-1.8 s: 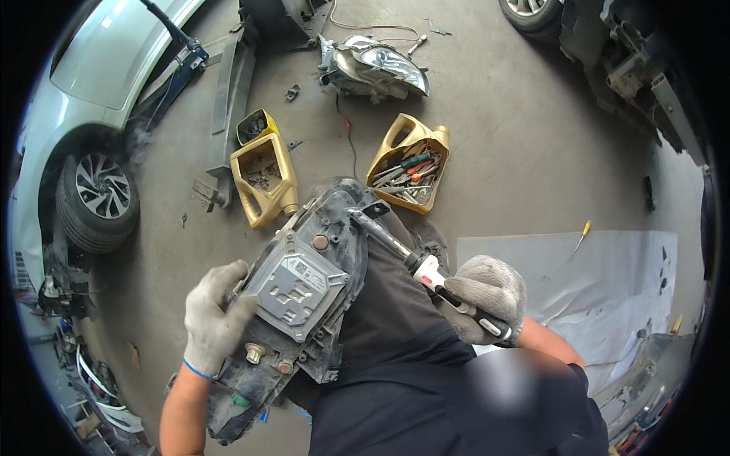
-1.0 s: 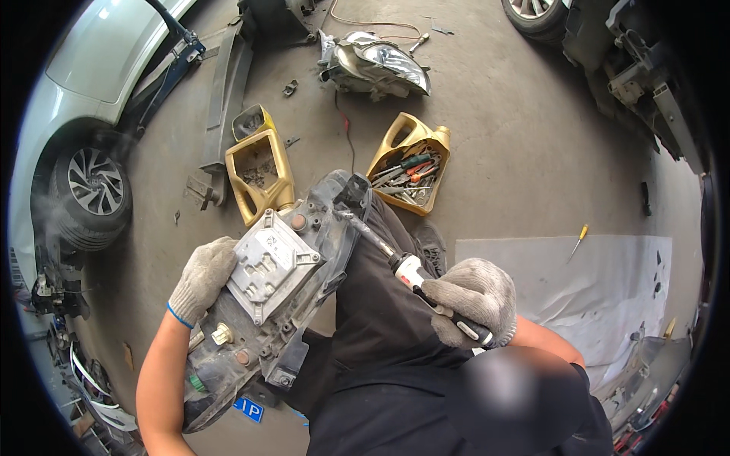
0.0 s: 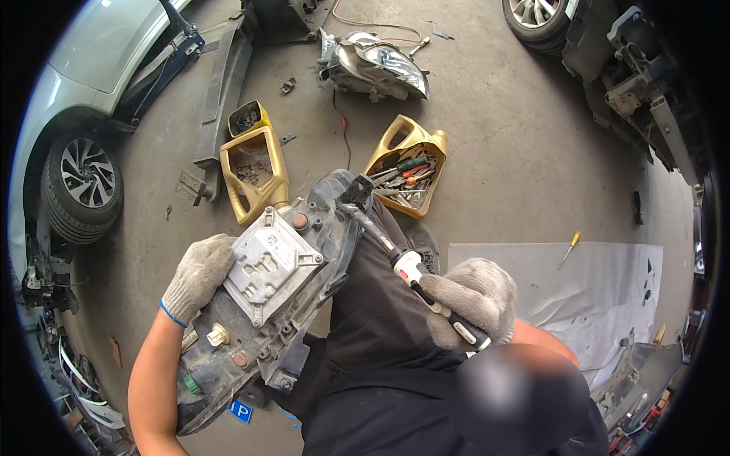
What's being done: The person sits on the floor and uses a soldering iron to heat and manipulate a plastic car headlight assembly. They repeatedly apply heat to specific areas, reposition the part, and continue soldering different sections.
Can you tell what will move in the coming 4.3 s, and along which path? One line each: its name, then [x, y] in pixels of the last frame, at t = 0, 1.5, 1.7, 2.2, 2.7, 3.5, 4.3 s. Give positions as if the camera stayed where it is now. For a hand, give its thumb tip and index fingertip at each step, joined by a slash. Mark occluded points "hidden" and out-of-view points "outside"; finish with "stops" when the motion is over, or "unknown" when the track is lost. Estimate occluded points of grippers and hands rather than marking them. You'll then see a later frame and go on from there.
white and black soldering iron: [411, 268] [403, 262] [417, 257] [421, 249] [411, 249] [419, 249] [419, 253]
left hand: [235, 253]/[241, 247] [236, 281]/[244, 248] [237, 280]/[243, 248] [236, 279]/[243, 248] [234, 280]/[243, 249] [235, 278]/[242, 250] [236, 264]/[246, 253]
right hand: [432, 310]/[423, 282] [427, 308]/[417, 273] [443, 296]/[435, 260] [446, 286]/[443, 247] [435, 289]/[435, 246] [443, 289]/[439, 250] [442, 291]/[439, 253]

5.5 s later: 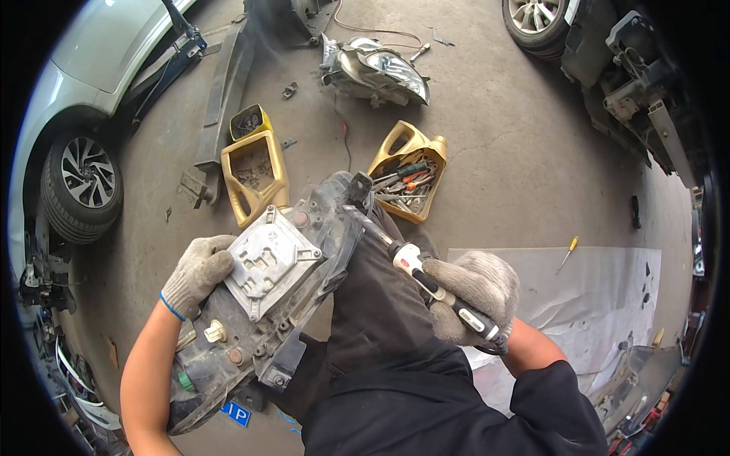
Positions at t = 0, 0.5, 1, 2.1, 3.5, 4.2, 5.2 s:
dusty black headlight housing with silver module: [266, 294] [263, 294] [261, 296] [262, 290] [284, 321] [316, 317] [346, 331]
white and black soldering iron: [411, 261] [412, 252] [415, 261] [397, 159] [398, 148] [413, 160] [490, 186]
thin black plastic welding rod: hidden hidden hidden hidden [299, 210] [338, 229] [352, 234]
left hand: [238, 258]/[250, 250] [239, 257]/[246, 250] [235, 256]/[243, 250] [220, 252]/[242, 259] [281, 230]/[289, 198] [310, 247]/[324, 216] [333, 256]/[336, 231]
right hand: [435, 300]/[425, 267] [439, 288]/[433, 252] [436, 300]/[432, 266] [378, 174]/[393, 149] [382, 185]/[391, 145] [408, 195]/[421, 154] [465, 243]/[484, 198]

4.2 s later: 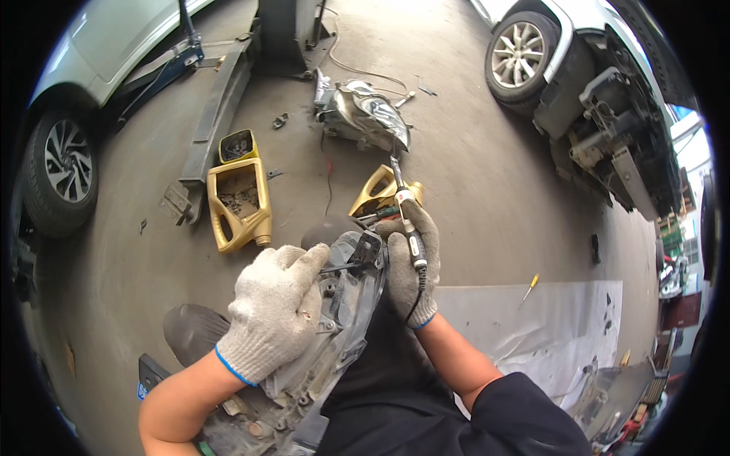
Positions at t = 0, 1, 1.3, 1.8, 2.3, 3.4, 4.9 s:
dusty black headlight housing with silver module: [308, 353] [342, 367] [352, 361] [351, 358] [351, 354] [345, 354] [343, 355]
white and black soldering iron: [405, 205] [479, 234] [450, 225] [433, 216] [467, 224] [457, 321] [462, 330]
thin black plastic welding rod: [336, 269] [349, 274] [357, 279] [359, 277] [366, 286] stops
left hand: [308, 284]/[323, 254] [329, 295]/[334, 270] [331, 305]/[340, 280] [332, 303]/[341, 279] [323, 313]/[346, 283] [328, 309]/[350, 284] [328, 308]/[348, 279]
right hand: [397, 238]/[413, 200] [454, 285]/[473, 245] [413, 285]/[427, 249] [408, 273]/[416, 242] [458, 278]/[470, 233] [492, 357]/[473, 324] [464, 347]/[459, 328]

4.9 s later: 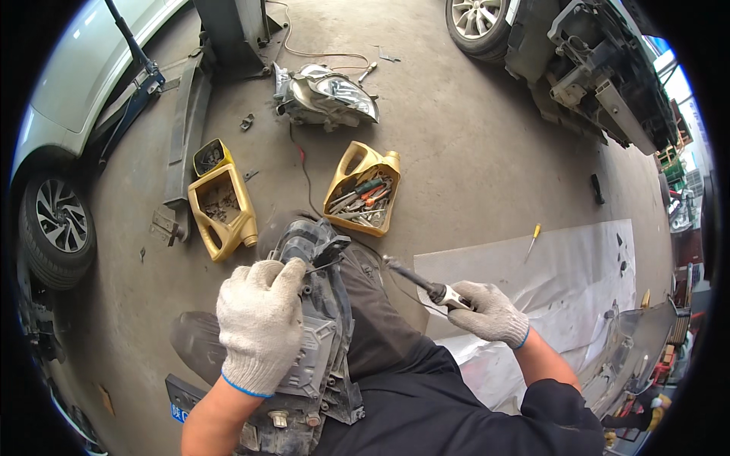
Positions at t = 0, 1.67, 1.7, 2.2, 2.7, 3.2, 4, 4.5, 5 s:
white and black soldering iron: [447, 296] [413, 300] stops
right hand: [451, 314]/[445, 294] [412, 315]/[405, 307] stops

